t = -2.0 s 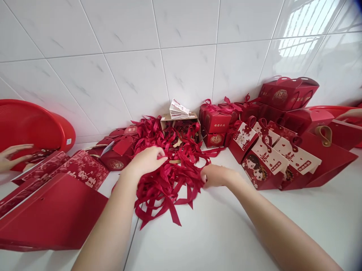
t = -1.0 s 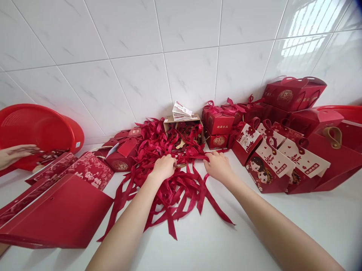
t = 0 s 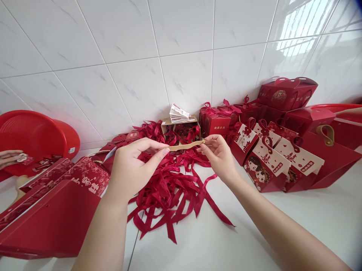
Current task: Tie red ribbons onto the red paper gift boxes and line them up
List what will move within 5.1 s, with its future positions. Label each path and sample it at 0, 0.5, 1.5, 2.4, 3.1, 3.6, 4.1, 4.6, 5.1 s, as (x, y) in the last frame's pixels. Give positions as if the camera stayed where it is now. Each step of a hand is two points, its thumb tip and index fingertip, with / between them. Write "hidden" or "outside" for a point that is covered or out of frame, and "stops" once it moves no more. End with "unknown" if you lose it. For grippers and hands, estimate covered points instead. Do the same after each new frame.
gold handle strap: (186, 146) (188, 147) (176, 212) (183, 192) (181, 174) (193, 186) (190, 202) (199, 205) (207, 185)
red floral paper gift box: (88, 177) (88, 177) (88, 177) (88, 177) (88, 177) (90, 181) (123, 186) (184, 194) (203, 190)
left hand: (165, 150)/(167, 149) (166, 157)/(165, 159) (187, 179)/(187, 185) (194, 170)/(192, 180) (175, 154)/(176, 161) (89, 159)/(75, 155) unknown
right hand: (200, 145)/(204, 142) (209, 140)/(214, 137) (191, 189)/(190, 191) (193, 181)/(191, 187) (199, 169)/(193, 177) (213, 175)/(206, 183) (216, 186)/(202, 197) (222, 189)/(217, 195) (231, 178)/(232, 183)

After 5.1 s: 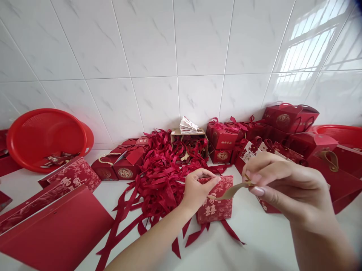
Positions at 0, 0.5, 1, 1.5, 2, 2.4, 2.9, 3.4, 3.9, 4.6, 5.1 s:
gold handle strap: (231, 192) (236, 197) (215, 199) (214, 193) (220, 187) (212, 172) (189, 176) (192, 187) (200, 206) (218, 221) (215, 225)
red floral paper gift box: (216, 199) (211, 192) (219, 194) (218, 189) (228, 183) (235, 172) (226, 182) (225, 182) (225, 177) (231, 173) (229, 173)
left hand: (220, 178)/(216, 180) (208, 168)/(208, 171) (208, 165)/(214, 169) (213, 175)/(222, 171) (233, 198)/(220, 175) (193, 175)/(195, 177) (174, 159)/(160, 154) (191, 170)/(197, 164) (215, 189)/(218, 189) (209, 198)/(232, 204) (211, 194)/(230, 211)
right hand: (250, 188)/(254, 191) (250, 176)/(254, 172) (227, 181)/(229, 183) (225, 181)/(226, 180) (227, 178)/(240, 175) (229, 176)/(245, 173) (223, 197)/(236, 196) (223, 197)/(237, 198) (226, 194)/(240, 194) (229, 194)/(247, 196) (229, 197)/(255, 207)

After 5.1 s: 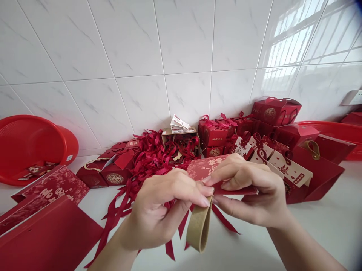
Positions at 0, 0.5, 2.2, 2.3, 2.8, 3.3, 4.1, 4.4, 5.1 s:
gold handle strap: (199, 227) (195, 211) (334, 148) (327, 149) stops
red floral paper gift box: (214, 172) (211, 173) (356, 183) (347, 178) stops
gold handle strap: hidden hidden (183, 154) (183, 154) (183, 154) (178, 155) (199, 176) (199, 168) (219, 192)
left hand: (193, 195)/(210, 211) (194, 192)/(208, 193) unknown
right hand: (212, 197)/(236, 204) (208, 190)/(227, 192) (351, 158)/(347, 157) unknown

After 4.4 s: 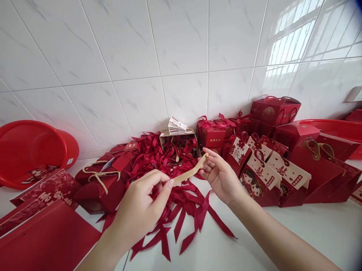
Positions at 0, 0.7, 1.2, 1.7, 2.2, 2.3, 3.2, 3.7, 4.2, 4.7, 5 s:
gold handle strap: (190, 172) (210, 197) (197, 227) (209, 234) (230, 226) (232, 226) (187, 210) (251, 186) (261, 186) (244, 185) (224, 199)
red floral paper gift box: (52, 188) (52, 188) (52, 188) (52, 188) (52, 188) (52, 188) (52, 188) (44, 188) (36, 188) (126, 128) (195, 177)
left hand: (172, 183)/(169, 193) (186, 212)/(178, 221) (183, 196)/(186, 201) (185, 204)/(186, 208) (192, 204)/(194, 219) (194, 203)/(196, 215) (178, 191)/(179, 187) unknown
right hand: (207, 156)/(204, 149) (203, 162)/(204, 159) (186, 195)/(185, 194) (189, 204)/(193, 205) (195, 211)/(195, 211) (196, 209)/(195, 209) (184, 195)/(188, 193) (258, 167)/(264, 159) (268, 162)/(276, 156) (262, 170)/(271, 166) (231, 175)/(236, 174)

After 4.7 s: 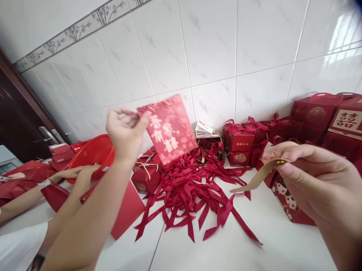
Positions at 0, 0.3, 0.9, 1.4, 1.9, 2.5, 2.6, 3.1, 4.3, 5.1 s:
gold handle strap: (259, 178) (237, 184) (220, 189) (218, 190) (222, 184) (225, 179) (225, 178) (217, 170) (208, 185) (208, 185)
red floral paper gift box: (168, 129) (216, 170) (227, 186) (227, 188) (225, 185) (229, 185) (232, 181) (245, 172) (235, 178) (236, 179)
left hand: (150, 112)/(132, 114) (200, 147)/(196, 141) (203, 163)/(208, 164) (204, 165)/(208, 165) (204, 168)/(209, 167) (224, 185)/(216, 173) (233, 183)/(217, 171) (206, 173)/(207, 180) (218, 178)/(226, 176) (221, 177)/(226, 180)
right hand: (275, 166)/(283, 163) (247, 168)/(251, 167) (227, 175)/(227, 177) (225, 175)/(226, 176) (228, 174)/(226, 173) (227, 174)/(237, 170) (230, 172)/(240, 170) (237, 168)/(249, 166) (229, 187)/(235, 184) (228, 189)/(235, 185)

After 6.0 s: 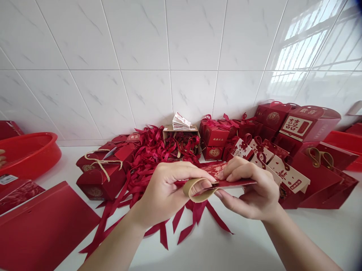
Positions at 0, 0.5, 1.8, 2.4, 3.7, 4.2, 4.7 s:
gold handle strap: (192, 192) (201, 197) (199, 185) (194, 159) (230, 144) stops
red floral paper gift box: (219, 176) (220, 176) (216, 178) (205, 186) (230, 164) stops
single red ribbon: hidden hidden hidden hidden (203, 168) (201, 171) (249, 222)
left hand: (211, 184)/(218, 186) (212, 193)/(220, 190) (206, 185)/(210, 176) (201, 164)/(193, 153) (174, 175)/(170, 170) (182, 187)/(185, 172) unknown
right hand: (217, 190)/(229, 187) (220, 190)/(235, 186) (214, 189)/(220, 188) (207, 174)/(211, 174) (210, 172)/(207, 167) (208, 175)/(200, 169) (272, 150)/(271, 147)

